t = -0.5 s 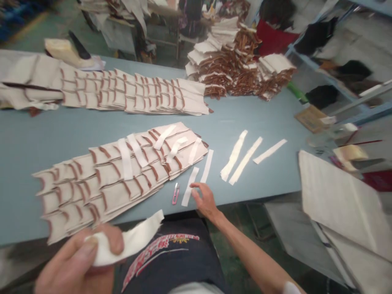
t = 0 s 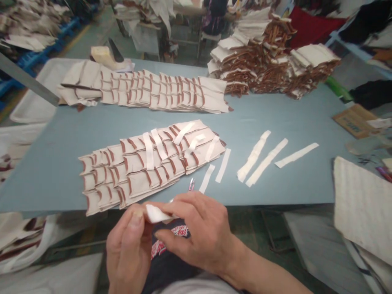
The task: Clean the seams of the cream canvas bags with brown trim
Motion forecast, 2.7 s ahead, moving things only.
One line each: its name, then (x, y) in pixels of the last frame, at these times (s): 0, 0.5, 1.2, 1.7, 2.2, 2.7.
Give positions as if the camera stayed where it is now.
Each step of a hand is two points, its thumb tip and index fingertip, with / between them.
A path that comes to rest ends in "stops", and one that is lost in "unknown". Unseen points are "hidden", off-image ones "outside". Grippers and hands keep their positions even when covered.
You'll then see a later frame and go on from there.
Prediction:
bunch of layered white fabric strips: (157, 214) (168, 213) (178, 206) (179, 204) (183, 201) (186, 197)
right hand: (156, 227)/(155, 211) (169, 217)/(173, 220) (180, 204)/(188, 215) (180, 198)/(185, 206) (183, 194)/(189, 204) (184, 184)/(193, 195)

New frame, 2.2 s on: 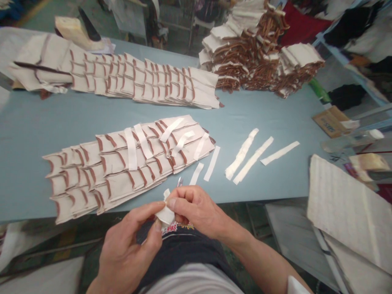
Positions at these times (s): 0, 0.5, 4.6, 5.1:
bunch of layered white fabric strips: (165, 212) (168, 207) hidden (139, 227)
left hand: (153, 219)/(158, 209) (155, 219)/(164, 217) unknown
right hand: (163, 206)/(172, 216) (166, 194)/(177, 205) (226, 177)/(223, 179) (131, 240)/(144, 234)

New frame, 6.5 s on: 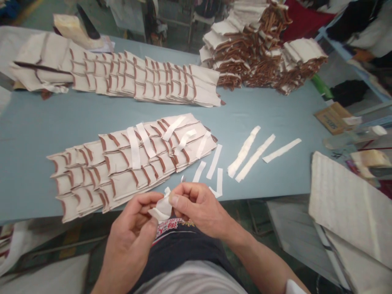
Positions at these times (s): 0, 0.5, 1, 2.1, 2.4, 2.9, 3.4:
bunch of layered white fabric strips: (162, 209) (162, 211) (163, 217) (162, 213) (163, 210) (169, 215) (183, 195)
long white fabric strip: hidden hidden hidden hidden hidden (196, 180) (201, 170)
left hand: (161, 213)/(159, 205) (159, 212)/(163, 205) (148, 214)/(147, 211) (170, 212)/(173, 216) (171, 209)/(170, 224) (162, 224)/(168, 231) (177, 230)/(178, 203)
right hand: (164, 202)/(172, 208) (167, 206)/(171, 215) (183, 194)/(183, 203) (178, 208)/(173, 211) (181, 205)/(177, 208) (210, 158)/(200, 173) (202, 152)/(200, 171)

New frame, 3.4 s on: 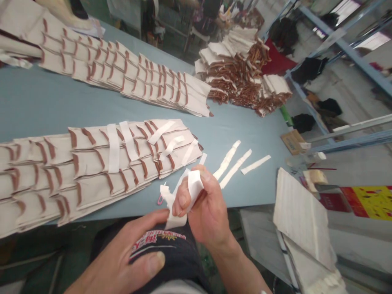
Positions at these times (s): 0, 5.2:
long white fabric strip: (194, 185) (171, 170)
right hand: (198, 166)/(192, 185) (170, 193)/(170, 183)

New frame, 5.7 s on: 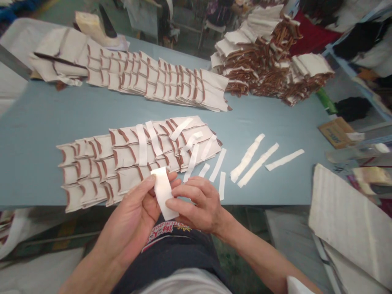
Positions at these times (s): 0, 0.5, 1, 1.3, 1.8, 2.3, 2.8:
bunch of layered white fabric strips: (164, 194) (158, 193) (160, 199) (162, 197) (172, 203) (172, 202) (168, 213)
left hand: (156, 178)/(166, 173) (165, 186)/(168, 184) (171, 211)/(172, 190) (174, 214)/(170, 191) (175, 218)/(179, 195) (176, 208)/(182, 201) (168, 217)/(169, 219)
right hand: (173, 207)/(167, 207) (169, 204)/(168, 216) (168, 209)/(162, 221) (174, 204)/(169, 219) (187, 195)/(185, 208) (177, 200)/(175, 212) (191, 184)/(193, 200)

